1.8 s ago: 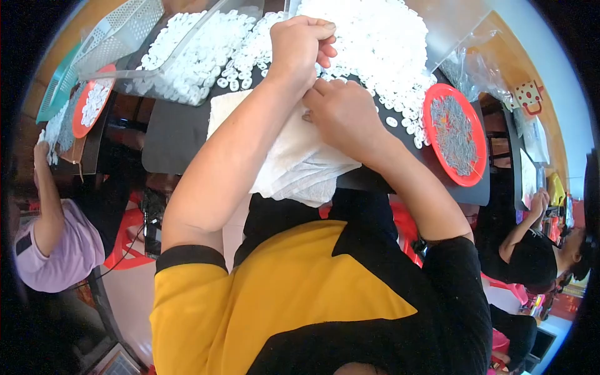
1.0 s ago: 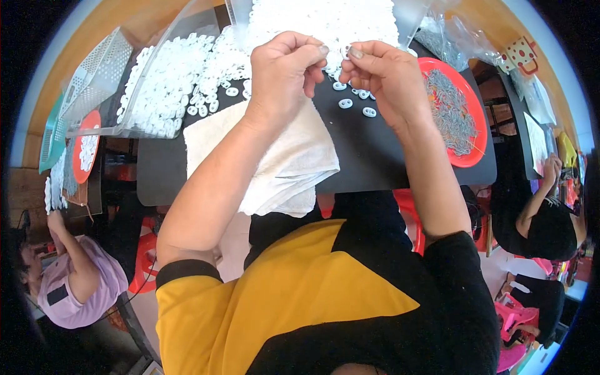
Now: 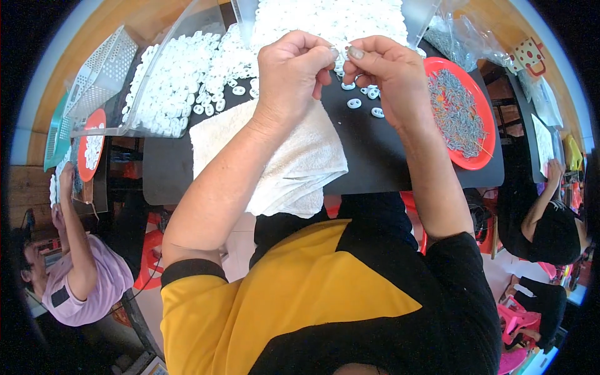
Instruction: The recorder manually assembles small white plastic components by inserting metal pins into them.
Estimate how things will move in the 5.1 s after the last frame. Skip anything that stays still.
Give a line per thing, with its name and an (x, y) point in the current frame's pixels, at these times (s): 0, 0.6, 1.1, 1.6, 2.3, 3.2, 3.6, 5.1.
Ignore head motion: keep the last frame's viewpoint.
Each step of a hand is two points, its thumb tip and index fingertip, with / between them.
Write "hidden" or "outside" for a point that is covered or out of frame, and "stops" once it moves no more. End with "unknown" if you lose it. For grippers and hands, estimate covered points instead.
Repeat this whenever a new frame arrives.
white oval plastic component: (345, 52) (349, 52) (346, 54) (347, 66) hidden hidden hidden hidden
left hand: (331, 51)/(332, 56) (353, 65)/(351, 45) (351, 68)/(348, 50) (359, 77)/(350, 61) (323, 45)/(316, 46) (328, 72)/(333, 73) (324, 76)/(334, 75) (331, 87)/(329, 78)
right hand: (356, 49)/(348, 51) (361, 52)/(349, 61) (361, 50)/(350, 70) (359, 59)/(357, 80) (358, 48)/(351, 58) (421, 79)/(415, 77) (427, 99)/(420, 94) (376, 48)/(374, 50)

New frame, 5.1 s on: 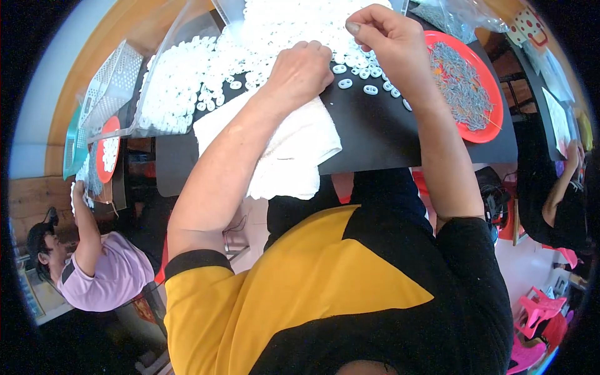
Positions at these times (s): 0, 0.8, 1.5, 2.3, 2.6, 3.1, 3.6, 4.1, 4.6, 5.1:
left hand: (324, 71)/(321, 64) (319, 57)/(317, 54) (331, 69)/(331, 63) (321, 40)/(321, 50) (318, 37)/(320, 49) (320, 35)/(324, 46) (346, 69)/(331, 70) (350, 72)/(341, 67) (342, 44)/(340, 49) (332, 42)/(334, 40)
right hand: (354, 26)/(354, 29) (353, 27)/(354, 29) (354, 25)/(356, 26) (337, 42)/(330, 34) (333, 40)/(327, 32) (337, 37)/(337, 36) (381, 12)/(378, 13) (373, 8)/(370, 8) (370, 16)/(369, 18) (346, 27)/(344, 32)

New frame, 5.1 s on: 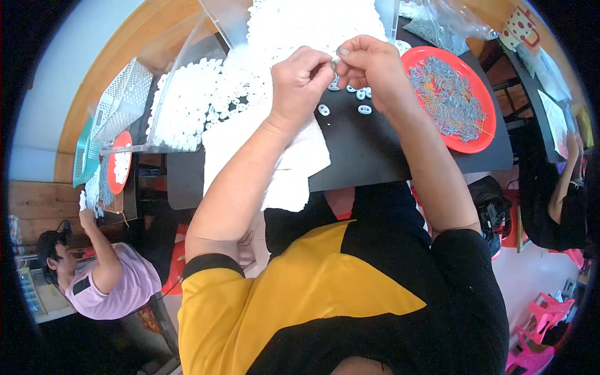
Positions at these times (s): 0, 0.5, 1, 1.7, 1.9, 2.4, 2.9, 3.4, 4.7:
white oval plastic component: (335, 61) (332, 57) (324, 56) (323, 60) (323, 63) (320, 60) (322, 65) hidden (328, 62)
left hand: (329, 66)/(331, 64) (333, 60)/(335, 60) (320, 58)/(323, 60) (322, 61)/(323, 66) (321, 63)/(322, 68) (318, 60)/(319, 64) (324, 64)/(325, 69) (319, 58)/(320, 61) (325, 61)/(326, 67)
right hand: (341, 51)/(340, 55) (339, 52)/(337, 53) (338, 53)/(333, 52) (333, 56)/(330, 60) (328, 60)/(327, 62) (335, 54)/(336, 55) (329, 61)/(330, 64) (371, 82)/(376, 79) (345, 56)/(344, 64)

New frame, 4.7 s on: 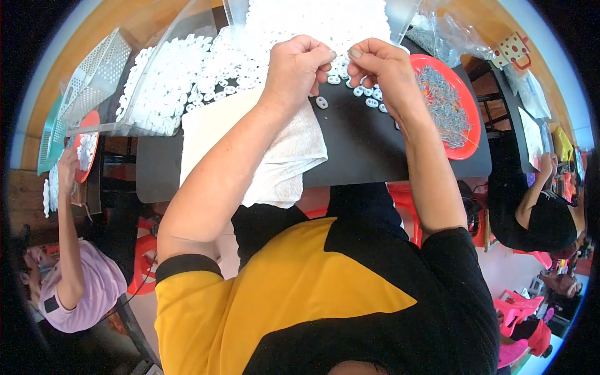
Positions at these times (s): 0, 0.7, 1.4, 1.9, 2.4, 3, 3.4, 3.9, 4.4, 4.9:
white oval plastic component: (335, 53) (341, 53) (344, 58) (347, 59) (347, 60) (345, 66) (342, 69) (340, 73) hidden hidden
left hand: (332, 52)/(330, 59) (342, 55)/(340, 52) (350, 67)/(348, 50) (351, 72)/(349, 51) (355, 74)/(353, 57) (355, 79)/(350, 60) (358, 82)/(346, 70) (356, 85)/(342, 72) (340, 60)/(339, 61) (334, 58)/(334, 65)
right hand: (353, 51)/(349, 58) (353, 51)/(347, 58) (358, 52)/(351, 66) (360, 56)/(350, 64) (359, 57)/(352, 70) (357, 58)/(354, 74) (354, 63)/(352, 78) (352, 64)/(350, 79) (356, 52)/(352, 60) (350, 56)/(344, 58)

